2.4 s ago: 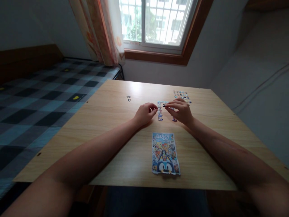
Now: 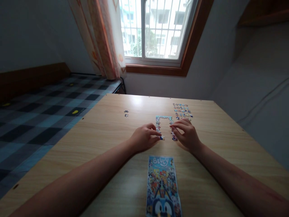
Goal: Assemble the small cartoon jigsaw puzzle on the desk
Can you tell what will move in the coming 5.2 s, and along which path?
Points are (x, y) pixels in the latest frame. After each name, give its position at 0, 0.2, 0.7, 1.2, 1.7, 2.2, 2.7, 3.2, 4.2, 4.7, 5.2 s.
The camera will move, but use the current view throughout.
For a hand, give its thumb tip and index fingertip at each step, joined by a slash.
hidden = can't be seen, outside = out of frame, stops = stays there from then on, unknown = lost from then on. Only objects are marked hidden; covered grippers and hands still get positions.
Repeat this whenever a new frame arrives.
small dark navy jigsaw piece: (126, 112) (126, 112) (124, 112) (121, 114) (130, 108) (162, 132) (165, 130) (165, 138) (167, 138) stops
left hand: (159, 138)/(161, 136) (140, 119)/(142, 119) (124, 114)/(125, 113) (121, 114)/(121, 116) (132, 110)/(132, 107) (164, 131)/(158, 131) (156, 128)/(157, 127) (159, 137)/(161, 136) (155, 132)/(158, 132) (121, 114)/(122, 113) (126, 116)/(125, 116)
right hand: (173, 127)/(170, 128) (175, 125)/(173, 126) (174, 126)/(172, 127) (175, 125)/(172, 126) (173, 125)/(171, 127) (165, 135)/(164, 133) (168, 134)/(167, 134) (168, 139)/(167, 141) (175, 126)/(174, 129) (177, 125)/(175, 127) (177, 125)/(175, 127)

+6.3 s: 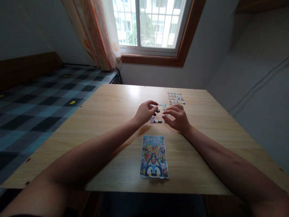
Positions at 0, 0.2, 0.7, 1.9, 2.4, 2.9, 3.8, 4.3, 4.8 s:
small multicolored jigsaw edge piece: (158, 111) (160, 112) (161, 115) (160, 121) stops
left hand: (157, 107)/(158, 106) (159, 110)/(161, 109) (160, 114)/(161, 112) (158, 121)/(159, 121) (161, 123)/(162, 122) (156, 115)/(159, 113) (150, 110)/(147, 104) (151, 107)/(148, 101) (151, 110)/(149, 103)
right hand: (163, 117)/(163, 116) (161, 119)/(161, 117) (163, 117)/(162, 117) (163, 122)/(162, 123) (167, 118)/(168, 122) (170, 112)/(168, 114) unknown

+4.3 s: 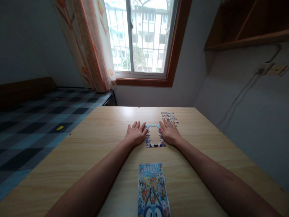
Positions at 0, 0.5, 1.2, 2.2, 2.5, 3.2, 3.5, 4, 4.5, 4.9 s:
left hand: (148, 129)/(145, 123) (148, 132)/(146, 125) (148, 133)/(146, 125) (149, 133)/(146, 124) (152, 139)/(150, 125) (140, 122)/(140, 118) (134, 122)/(132, 119) (135, 125)/(134, 121) (135, 124)/(137, 124) (135, 125)/(137, 124)

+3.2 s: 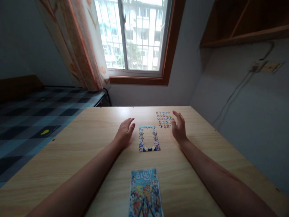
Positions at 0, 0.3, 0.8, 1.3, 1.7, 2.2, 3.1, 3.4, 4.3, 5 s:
small blue jigsaw piece: (173, 123) (173, 123) (173, 123) (173, 123) (175, 124) (179, 125) (149, 132) (148, 133) (147, 133) (147, 146)
left hand: (134, 124)/(134, 119) (127, 124)/(126, 121) (128, 127)/(127, 122) (128, 126)/(131, 125) (129, 127)/(131, 125) (129, 128)/(131, 125) (148, 136)/(148, 130) (147, 135)/(148, 132) (147, 135)/(147, 132) (142, 136)/(144, 126)
right hand: (173, 120)/(172, 112) (184, 121)/(184, 114) (178, 124)/(175, 118) (176, 124)/(172, 118) (175, 125)/(171, 122) (180, 129)/(178, 126) (150, 130)/(153, 130) (149, 133)/(151, 133) (152, 134)/(152, 130) (150, 145)/(149, 147)

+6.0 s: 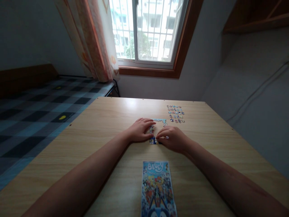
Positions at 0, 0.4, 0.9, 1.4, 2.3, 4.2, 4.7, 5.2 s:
right hand: (158, 139)/(155, 141) (158, 140)/(155, 143) (158, 139)/(156, 141) (189, 112)/(186, 108) (182, 118)/(180, 111) (187, 114)/(183, 110) (186, 115)/(183, 110) (183, 113)/(182, 109)

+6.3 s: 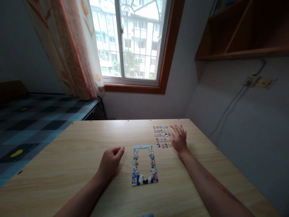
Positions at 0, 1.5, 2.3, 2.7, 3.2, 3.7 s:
small navy and white jigsaw piece: (166, 134) (166, 136) (177, 132) (177, 144) (154, 167) (151, 173)
left hand: (124, 148)/(117, 158) (124, 148)/(117, 158) (124, 148)/(118, 157) (124, 148)/(118, 158) (141, 165)/(135, 171) (149, 173)/(147, 175)
right hand: (173, 134)/(170, 127) (167, 136)/(167, 134) (176, 131)/(178, 131) (178, 139)/(179, 135) (157, 166)/(156, 168) (153, 172)/(152, 170)

